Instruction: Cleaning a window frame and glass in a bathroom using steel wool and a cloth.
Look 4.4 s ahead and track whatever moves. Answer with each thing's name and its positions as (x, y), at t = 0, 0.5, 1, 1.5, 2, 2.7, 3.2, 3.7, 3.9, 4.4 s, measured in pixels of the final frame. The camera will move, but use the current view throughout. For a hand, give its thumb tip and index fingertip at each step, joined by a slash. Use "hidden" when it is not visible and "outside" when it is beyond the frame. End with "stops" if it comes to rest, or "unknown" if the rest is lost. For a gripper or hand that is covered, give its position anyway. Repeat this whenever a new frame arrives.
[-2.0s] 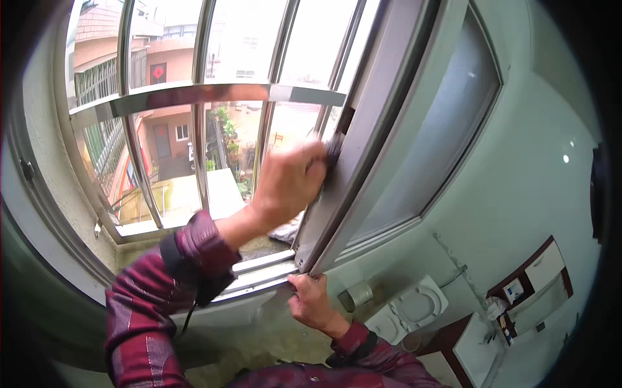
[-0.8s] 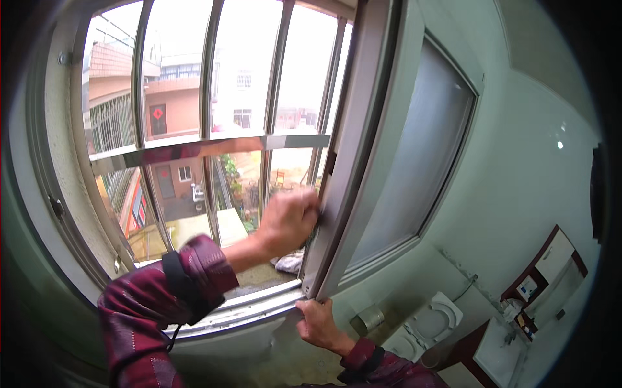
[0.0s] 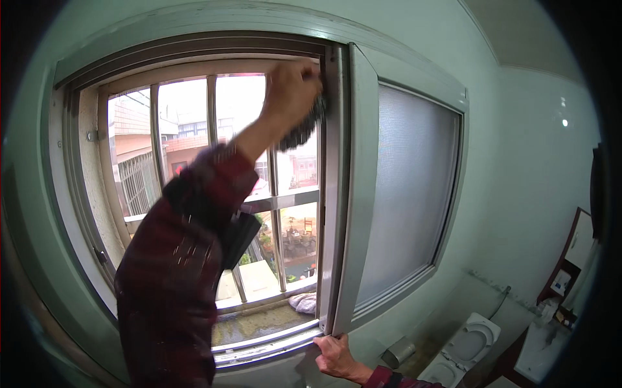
steel wool scrubber: (303, 124) (312, 174) (311, 205) (314, 244) (301, 173) (301, 266) (296, 299) (294, 331) (305, 328) (305, 293)
left hand: (318, 84)/(315, 84) (314, 132)/(313, 131) (321, 160)/(322, 158) (318, 198)/(322, 193) (322, 122)/(322, 124) (330, 238)/(323, 235) (318, 278)/(324, 276) (313, 313)/(312, 313) (322, 318)/(318, 318) (307, 266)/(304, 264)

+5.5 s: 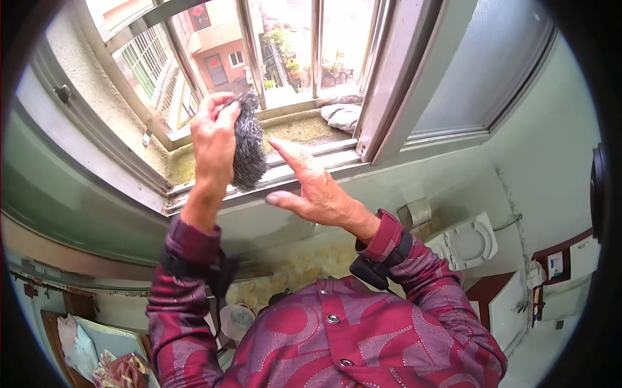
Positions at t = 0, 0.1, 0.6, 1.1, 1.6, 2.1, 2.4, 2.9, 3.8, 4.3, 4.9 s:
steel wool scrubber: (247, 141) (228, 117) (213, 138) (199, 160) stops
gray cloth: (342, 113) (342, 113) (342, 113) (342, 113) hidden hidden hidden (450, 21) hidden hidden (84, 129)
left hand: (235, 105)/(236, 98) (232, 99)/(235, 94) (262, 123)/(256, 108) (338, 107)/(346, 96) unknown
right hand: (284, 189)/(285, 145) (283, 183)/(284, 148) (285, 183)/(290, 169) (282, 190)/(291, 180) (282, 182)/(294, 173) (281, 185)/(295, 177) (276, 188)/(289, 180) (275, 188)/(289, 180) (285, 187)/(303, 178) (286, 191)/(300, 181) (289, 184)/(302, 173)

